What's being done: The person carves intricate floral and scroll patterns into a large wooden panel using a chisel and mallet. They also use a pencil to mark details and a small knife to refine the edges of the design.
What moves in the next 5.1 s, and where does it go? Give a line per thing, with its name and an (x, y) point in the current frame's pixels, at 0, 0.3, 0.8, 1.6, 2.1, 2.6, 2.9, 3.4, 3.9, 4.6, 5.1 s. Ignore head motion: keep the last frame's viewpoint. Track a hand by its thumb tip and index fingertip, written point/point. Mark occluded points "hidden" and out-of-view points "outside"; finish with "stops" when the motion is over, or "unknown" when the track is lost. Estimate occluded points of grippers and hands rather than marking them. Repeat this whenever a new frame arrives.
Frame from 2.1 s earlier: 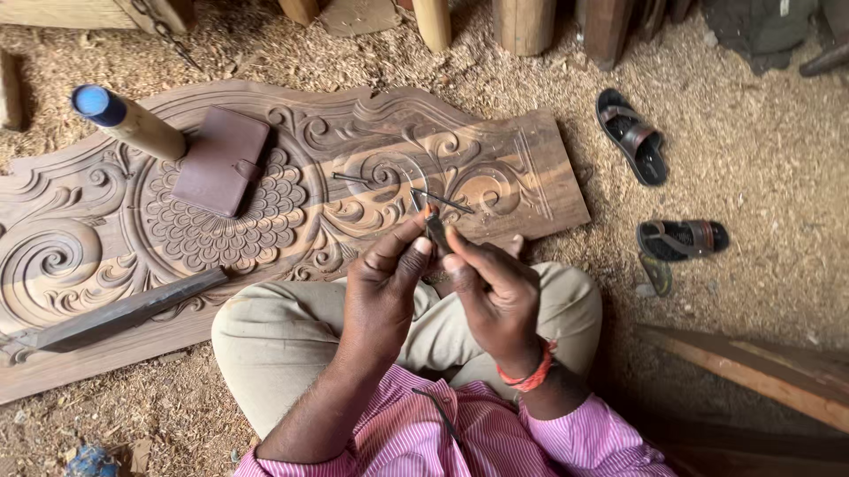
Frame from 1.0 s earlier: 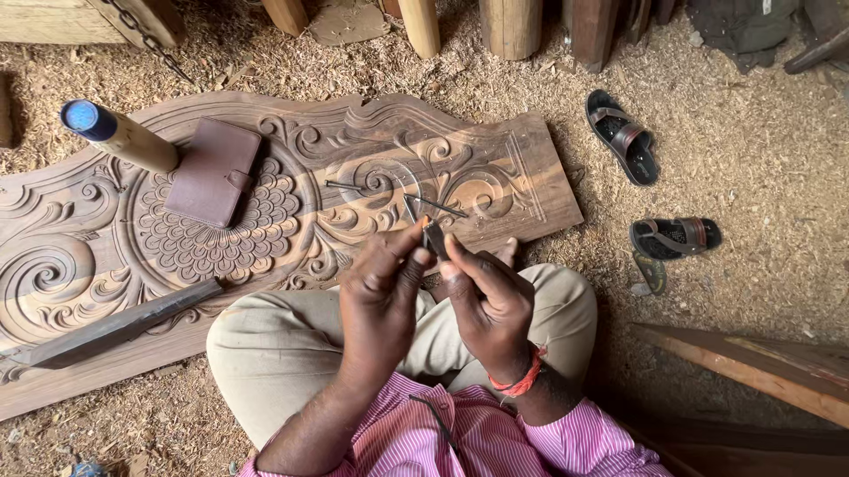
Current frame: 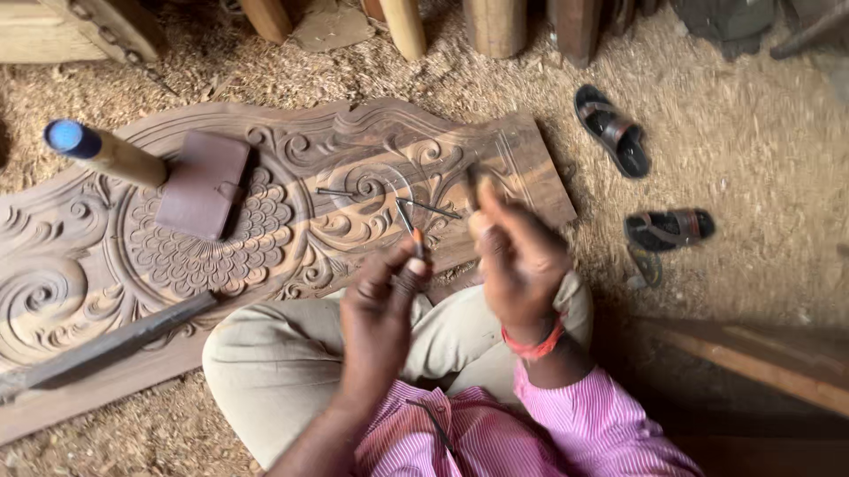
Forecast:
short pencil with orange tip: (419, 246) (411, 223) (449, 259) (401, 138) (392, 138) (401, 133) (403, 148) (398, 135) (394, 140) stops
small flat dark steel chisel: (472, 188) (422, 244) (458, 186) (403, 133) (392, 135) (406, 131) (414, 124) (401, 141) (399, 142) (436, 114) (412, 128)
left hand: (430, 268)/(429, 244) (416, 252)/(416, 225) (441, 271)/(440, 249) (401, 149)/(407, 133) (393, 156)/(397, 141) (413, 158)/(414, 139) (404, 163)/(407, 148) (399, 157)/(399, 139) (396, 160)/(398, 146) (399, 157)/(400, 143) (420, 171)/(424, 158)
right hand: (483, 227)/(488, 188) (436, 267)/(434, 237) (461, 221)/(465, 187) (413, 148)/(407, 118) (404, 152)/(398, 127) (416, 148)/(416, 119) (426, 144)/(420, 115) (414, 159)/(408, 133) (414, 162)/(407, 133) (443, 137)/(445, 105) (420, 152)/(420, 123)

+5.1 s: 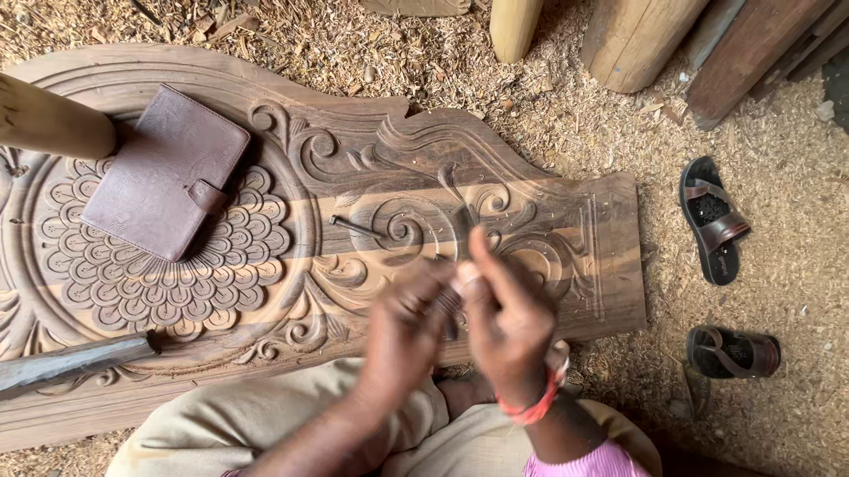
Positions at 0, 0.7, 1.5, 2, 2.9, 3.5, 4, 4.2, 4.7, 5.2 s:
short pencil with orange tip: (427, 229) (428, 225) (421, 222) (474, 274) (451, 254) (426, 231) (478, 284) (427, 242) (439, 245) (416, 237)
small flat dark steel chisel: (464, 233) (433, 254) (434, 251) (511, 219) (541, 210) (440, 251) (488, 239) (469, 247) (451, 257) (453, 257)
left hand: (457, 280)/(465, 258) (425, 257)/(430, 228) (418, 249)/(430, 226) (468, 294)/(476, 266) (452, 276)/(460, 257) (420, 253)/(429, 233) (462, 288)/(470, 273) (428, 265)/(435, 246) (448, 273)/(453, 255) (415, 256)/(423, 230)
right hand: (469, 269)/(478, 230) (444, 286)/(446, 252) (444, 283)/(447, 247) (509, 266)/(521, 229) (536, 252)/(542, 214) (452, 276)/(450, 231) (492, 261)/(504, 218) (481, 275)/(483, 232) (464, 282)/(462, 236) (461, 278)/(454, 247)

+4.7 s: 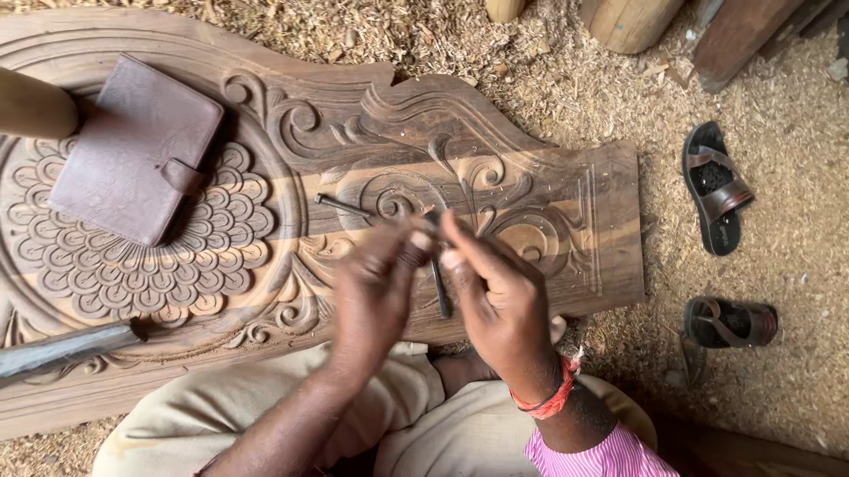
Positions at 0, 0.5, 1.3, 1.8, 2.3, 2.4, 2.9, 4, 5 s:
short pencil with orange tip: (427, 219) (403, 211) (408, 217) (414, 220) (412, 225) (413, 224) (408, 224) (408, 228) (411, 219)
small flat dark steel chisel: (439, 232) (442, 231) (423, 243) (427, 246) (429, 246) (431, 245) (430, 249) (430, 251) (431, 243)
left hand: (437, 248)/(442, 229) (402, 232)/(410, 204) (411, 237)/(434, 209) (419, 240)/(435, 218) (420, 239)/(436, 240) (422, 239)/(434, 243) (416, 235)/(429, 205) (415, 239)/(427, 216) (408, 235)/(438, 213)
right hand: (453, 258)/(450, 209) (451, 253)/(442, 221) (431, 270)/(429, 250) (436, 275)/(434, 255) (438, 275)/(436, 259) (440, 273)/(437, 258) (436, 277)/(433, 261) (439, 283)/(434, 266) (444, 268)/(443, 249)

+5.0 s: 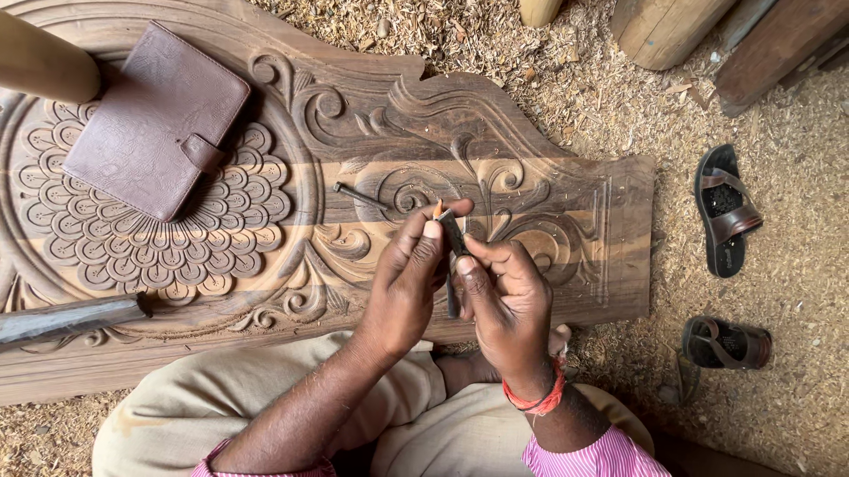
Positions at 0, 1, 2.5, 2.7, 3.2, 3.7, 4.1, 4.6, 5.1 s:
left hand: (435, 228)/(465, 209) (460, 234)/(466, 237) (445, 239)/(465, 211) (449, 238)/(463, 235) (442, 235)/(453, 248) (443, 235)/(457, 190) (446, 241)/(464, 205) (443, 236)/(453, 242) (445, 235)/(452, 235)

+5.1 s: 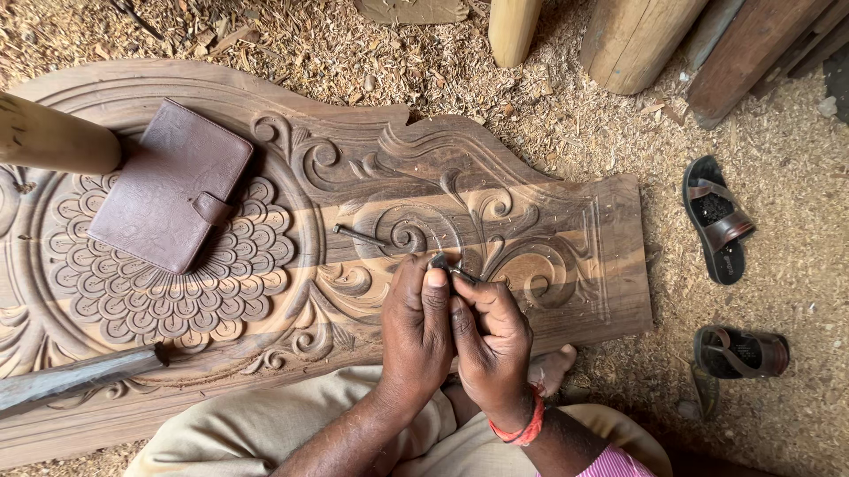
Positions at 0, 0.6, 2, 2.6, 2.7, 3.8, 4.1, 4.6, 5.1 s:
left hand: (440, 271)/(448, 271) (437, 275)/(446, 277) (433, 268)/(446, 265) (426, 272)/(442, 261) (420, 272)/(440, 240) (431, 274)/(447, 250) (432, 268)/(448, 262) (439, 266)/(443, 287) (439, 266)/(452, 245)

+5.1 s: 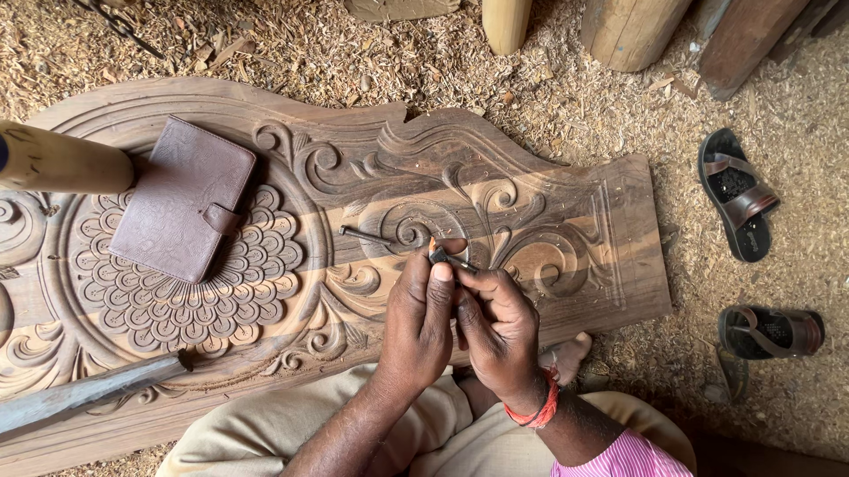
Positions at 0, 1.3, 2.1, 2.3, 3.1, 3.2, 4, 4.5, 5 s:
left hand: (444, 265)/(457, 244) (440, 272)/(455, 245) (441, 271)/(447, 274) (445, 273)/(447, 286) (443, 277)/(442, 287) (444, 278)/(443, 285) (444, 280)/(443, 284) (422, 261)/(442, 247) (442, 264)/(455, 241)
right hand: (462, 297)/(454, 280) (460, 294)/(454, 275) (462, 298)/(459, 275) (461, 298)/(460, 278) (461, 305)/(459, 284) (463, 304)/(462, 281) (464, 305)/(462, 285) (459, 294)/(456, 271) (464, 284)/(463, 263)

